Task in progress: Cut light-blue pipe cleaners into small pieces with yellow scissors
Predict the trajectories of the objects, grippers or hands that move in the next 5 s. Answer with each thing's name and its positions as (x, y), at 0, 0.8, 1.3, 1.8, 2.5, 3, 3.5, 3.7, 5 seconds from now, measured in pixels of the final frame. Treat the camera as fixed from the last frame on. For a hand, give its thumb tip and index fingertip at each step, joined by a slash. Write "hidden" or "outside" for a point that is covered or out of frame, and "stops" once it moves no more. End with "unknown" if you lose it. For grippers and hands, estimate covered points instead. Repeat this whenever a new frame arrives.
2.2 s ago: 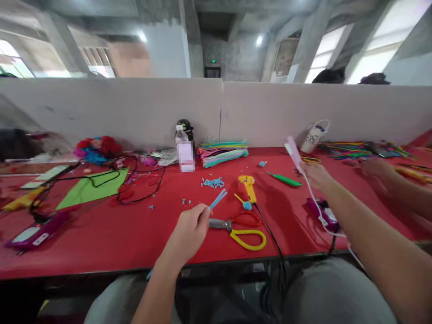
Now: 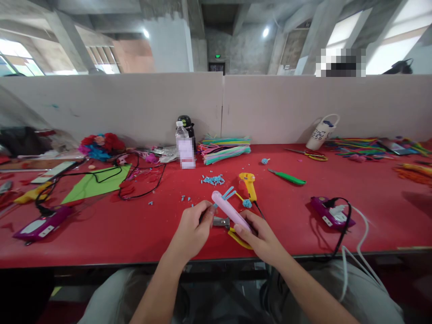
pink mini hair straightener: (232, 212) (232, 212) (237, 207) (236, 208) (233, 211) (244, 201) (262, 192) (234, 209) (252, 195)
pair of light-blue pipe cleaners: (207, 212) (208, 211) (211, 208) (205, 213) (202, 217) (207, 209) (193, 198) (200, 200) (206, 207)
left hand: (215, 208)/(212, 221) (215, 208)/(210, 222) (214, 207)/(209, 221) (213, 207)/(209, 222) (214, 206)/(210, 221) (211, 207)/(210, 216) (197, 199)/(198, 206) (203, 200)/(204, 208) (210, 206)/(208, 219)
right hand: (235, 226)/(237, 229) (237, 225)/(234, 227) (242, 218)/(243, 225) (241, 220)/(243, 228) (239, 225)/(237, 228) (250, 214)/(251, 223) (265, 205)/(263, 214) (241, 224)/(237, 225) (259, 208)/(259, 219)

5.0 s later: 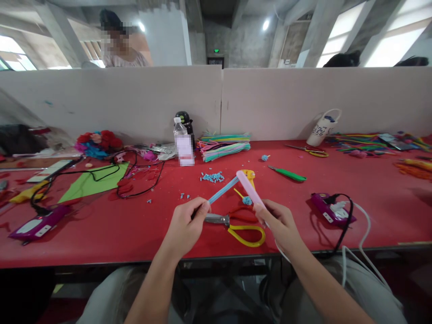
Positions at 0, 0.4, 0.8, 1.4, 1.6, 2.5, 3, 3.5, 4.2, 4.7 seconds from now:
pink mini hair straightener: (252, 193) (247, 197) (231, 211) (259, 190) (265, 189) (228, 211) (231, 209) (243, 198) (255, 191) (253, 193)
pair of light-blue pipe cleaners: (205, 205) (199, 198) (210, 205) (207, 204) (202, 202) (210, 206) (214, 202) (228, 191) (238, 184) (238, 186)
left hand: (209, 204)/(206, 217) (200, 199)/(202, 209) (214, 206)/(208, 220) (209, 205)/(208, 218) (207, 203)/(206, 214) (214, 206)/(212, 219) (214, 206)/(208, 221) (211, 205)/(209, 217) (207, 206)/(206, 217) (207, 207)/(203, 221)
right hand: (258, 206)/(259, 216) (255, 212)/(251, 217) (236, 224)/(235, 229) (265, 201)/(264, 210) (268, 200)/(263, 207) (235, 227)/(237, 232) (236, 223)/(239, 231) (250, 213)/(251, 222) (261, 206)/(261, 216) (259, 207)/(261, 218)

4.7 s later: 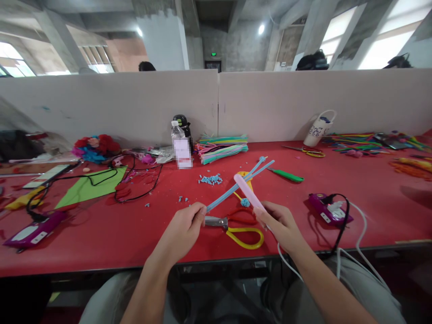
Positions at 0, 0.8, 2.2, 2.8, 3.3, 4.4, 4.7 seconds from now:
pink mini hair straightener: (250, 195) (248, 198) (258, 191) (242, 202) (237, 206) (247, 197) (271, 187)
pair of light-blue pipe cleaners: (235, 188) (233, 191) (241, 183) (234, 177) (237, 174) (239, 181) (232, 186)
left hand: (205, 210)/(201, 225) (210, 212)/(210, 222) (208, 210)/(205, 223) (204, 204)/(204, 215) (205, 204)/(206, 214) (205, 209)/(203, 221) (195, 210)/(193, 222)
right hand: (257, 209)/(259, 220) (254, 212)/(255, 221) (262, 206)/(264, 217) (249, 216)/(246, 222) (244, 220)/(244, 229) (252, 211)/(252, 222) (272, 197)/(270, 207)

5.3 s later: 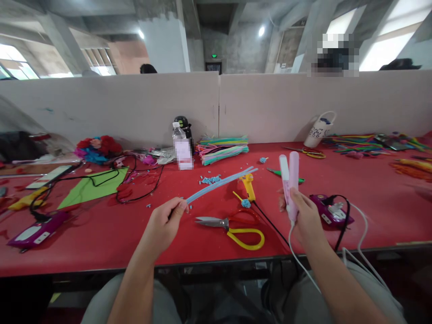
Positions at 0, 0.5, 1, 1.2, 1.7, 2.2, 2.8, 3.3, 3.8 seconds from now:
pink mini hair straightener: (290, 183) (233, 209) (231, 213) (240, 205) (284, 184) (234, 209) (250, 195) (250, 195) (247, 199)
pair of light-blue pipe cleaners: (218, 184) (230, 174) (249, 175) (242, 176) (217, 174) (238, 180) (240, 186) (233, 184) (243, 186)
left hand: (187, 204)/(187, 213) (201, 203)/(203, 212) (209, 206)/(210, 216) (204, 203)/(206, 213) (187, 201)/(189, 211) (204, 205)/(204, 217) (203, 207)/(202, 219) (203, 207)/(202, 219) (206, 209)/(204, 222)
right hand: (289, 191)/(280, 195) (240, 226)/(239, 231) (237, 229)/(237, 234) (246, 220)/(245, 227) (283, 194)/(277, 200) (240, 222)/(240, 229) (256, 209)/(257, 221) (254, 209)/(252, 214) (252, 212)/(253, 221)

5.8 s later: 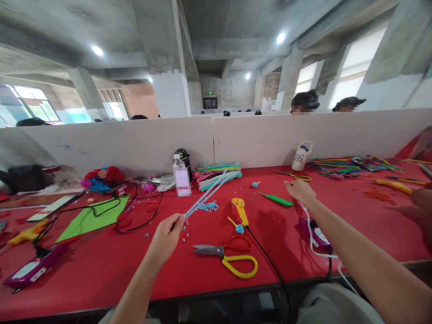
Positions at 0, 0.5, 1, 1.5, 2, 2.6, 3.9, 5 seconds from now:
pink mini hair straightener: (296, 193) (302, 204) stops
pair of light-blue pipe cleaners: (205, 196) (235, 201) (241, 223) (247, 233) (230, 255) (226, 264) (212, 257) (232, 299)
left hand: (187, 215)/(186, 227) (214, 228)/(215, 240) (236, 266)/(236, 283) (238, 283)/(237, 300) (226, 258)/(227, 261) (230, 264)/(225, 277) (190, 241)/(184, 255) (220, 260)/(223, 262)
right hand: (283, 185)/(285, 181) (225, 231)/(222, 233) (235, 238)/(234, 247) (240, 249)/(244, 259) (226, 277)/(237, 286) (226, 295)/(247, 297) (240, 243)/(244, 252) (227, 265)/(237, 277)

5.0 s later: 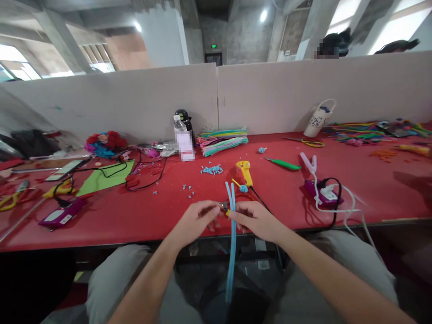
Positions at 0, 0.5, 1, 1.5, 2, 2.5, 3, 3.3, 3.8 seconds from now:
pair of light-blue pipe cleaners: (233, 239) (229, 258) (224, 252) (230, 256) (222, 253) (225, 223) stops
left hand: (222, 210)/(225, 213) (227, 213)/(225, 213) (228, 214)/(228, 214) (233, 219)/(233, 221) (234, 218)/(234, 224) (233, 215)/(231, 229) (230, 215)/(226, 228) (232, 219)/(223, 232) (232, 216)/(225, 230)
right hand: (229, 214)/(237, 224) (220, 234)/(230, 240) (233, 209)/(232, 212) (231, 209)/(232, 213) (231, 213)/(231, 215) (237, 212)/(236, 215) (243, 207)/(239, 202) (240, 211)/(237, 208) (239, 210)/(239, 212)

